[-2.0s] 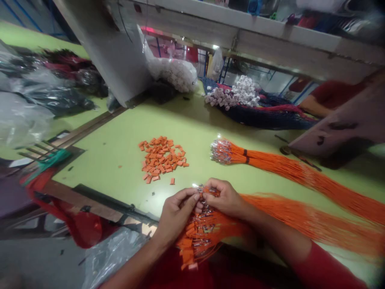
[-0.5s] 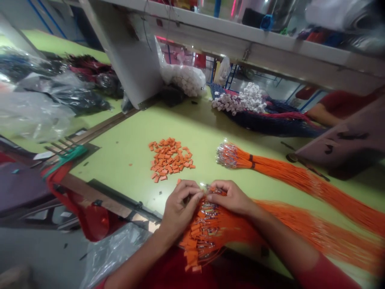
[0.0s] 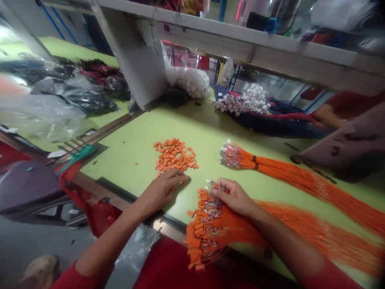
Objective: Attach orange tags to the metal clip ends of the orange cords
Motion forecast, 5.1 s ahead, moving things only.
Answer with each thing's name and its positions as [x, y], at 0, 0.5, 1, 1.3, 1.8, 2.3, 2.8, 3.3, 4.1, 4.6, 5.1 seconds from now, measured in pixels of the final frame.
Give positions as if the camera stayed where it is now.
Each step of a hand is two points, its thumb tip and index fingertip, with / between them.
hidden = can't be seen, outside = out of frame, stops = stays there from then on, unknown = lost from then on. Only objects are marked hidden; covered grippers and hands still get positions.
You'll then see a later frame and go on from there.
small orange tag: [192, 186] [202, 191] [204, 193] [205, 193] hidden hidden hidden hidden hidden hidden hidden
left hand: [179, 182]/[190, 180] [197, 191]/[201, 193] [201, 193]/[204, 194] [203, 195]/[206, 195] [176, 186]/[177, 176] [181, 177]/[182, 172] [191, 180]/[192, 180] [193, 180]/[192, 183] [210, 191]/[211, 188] [210, 189]/[212, 187] [211, 190]/[212, 191]
right hand: [210, 189]/[215, 194] [212, 193]/[216, 197] [214, 197]/[217, 201] [214, 198]/[216, 200] [214, 185]/[216, 190] [213, 185]/[216, 191] [213, 186]/[215, 192] [215, 191]/[217, 189] [215, 189]/[220, 190] [216, 190]/[221, 192] [217, 194]/[219, 195]

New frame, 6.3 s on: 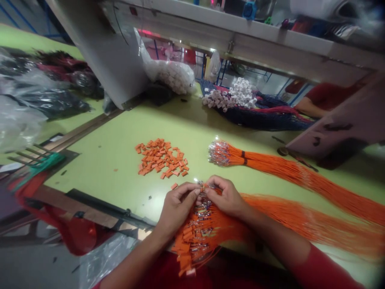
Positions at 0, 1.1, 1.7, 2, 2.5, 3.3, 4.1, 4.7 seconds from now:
small orange tag: [174, 186] [194, 185] [193, 192] [193, 193] [194, 193] [193, 194] hidden hidden
left hand: [201, 191]/[202, 190] [193, 186]/[193, 188] [192, 190]/[195, 190] [192, 190]/[193, 192] [193, 191]/[195, 193] [194, 192]/[195, 195] [194, 202]/[196, 202] [174, 191]/[174, 185]
right hand: [206, 190]/[208, 192] [206, 187]/[209, 187] [205, 195]/[207, 194] [206, 197]/[205, 197] [204, 193]/[207, 195] [206, 197]/[206, 198] [199, 195]/[201, 196] [202, 185]/[202, 193]

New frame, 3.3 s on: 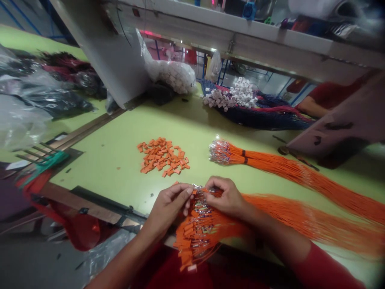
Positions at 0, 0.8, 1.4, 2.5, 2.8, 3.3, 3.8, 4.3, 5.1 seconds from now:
small orange tag: hidden [175, 184] [175, 184] [192, 190] [193, 191] hidden hidden hidden hidden
left hand: [195, 190]/[196, 193] [195, 199]/[196, 200] [176, 189]/[175, 183] [189, 196]/[191, 195] [191, 197]/[193, 196] [195, 198]/[198, 197] [197, 195]/[203, 185] [206, 205]/[214, 206] [198, 187]/[199, 183]
right hand: [207, 194]/[207, 195] [200, 193]/[202, 194] [202, 183]/[202, 191] [203, 194]/[205, 196] [203, 194]/[205, 199] [202, 186]/[204, 189] [206, 182]/[206, 184] [211, 192]/[208, 177] [209, 186]/[212, 192]

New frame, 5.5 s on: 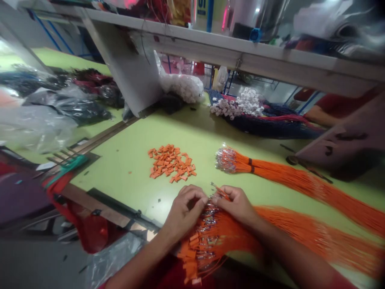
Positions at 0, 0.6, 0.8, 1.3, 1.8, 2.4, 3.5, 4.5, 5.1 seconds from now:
left hand: [203, 197]/[204, 203] [192, 184]/[194, 185] [199, 195]/[202, 195] [203, 200]/[207, 199] [192, 192]/[195, 187] [178, 185]/[182, 192] [204, 201]/[200, 198] [199, 212]/[200, 216] [209, 197]/[211, 201]
right hand: [211, 200]/[216, 201] [213, 195]/[216, 200] [213, 196]/[216, 201] [212, 198]/[216, 202] [214, 193]/[214, 199] [214, 194]/[216, 197] [213, 202]/[213, 206] [218, 196]/[215, 192] [216, 201]/[218, 202]

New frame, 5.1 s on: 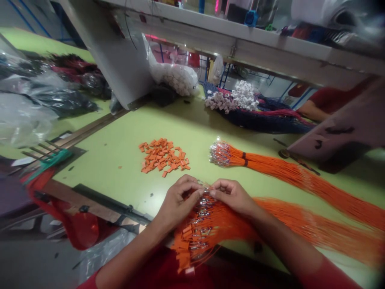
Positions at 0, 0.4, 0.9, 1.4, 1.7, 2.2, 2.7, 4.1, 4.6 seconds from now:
small orange tag: hidden hidden hidden hidden hidden hidden hidden [187, 168] [200, 186]
left hand: [202, 190]/[204, 194] [201, 197]/[203, 201] [165, 174]/[165, 177] [194, 196]/[196, 195] [193, 195]/[195, 194] [196, 198]/[201, 196] [199, 196]/[199, 194] [184, 172]/[187, 173] [197, 190]/[198, 188]
right hand: [209, 194]/[212, 195] [208, 195]/[213, 196] [207, 190]/[215, 196] [209, 193]/[215, 198] [208, 194]/[216, 199] [208, 195]/[217, 200] [209, 194]/[212, 197] [212, 184]/[212, 191] [214, 182]/[209, 183]

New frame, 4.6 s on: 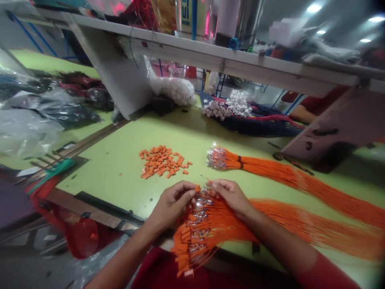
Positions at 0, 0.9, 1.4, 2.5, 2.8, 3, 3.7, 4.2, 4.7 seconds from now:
small orange tag: [186, 173] [186, 173] [186, 173] [186, 173] [184, 165] [189, 172] [190, 187] [193, 188] [194, 190]
left hand: [194, 192]/[196, 191] [189, 190]/[193, 189] [190, 196]/[196, 194] [185, 178]/[189, 176] [187, 172]/[190, 178] [191, 177]/[196, 173] [193, 188]/[191, 184] [196, 194]/[194, 192] [194, 194]/[193, 194]
right hand: [211, 184]/[206, 186] [198, 192]/[201, 194] [201, 197]/[197, 201] [204, 183]/[204, 184] [202, 185]/[204, 187] [203, 184]/[206, 188] [202, 193]/[204, 195] [202, 198]/[200, 198] [202, 189]/[202, 193]

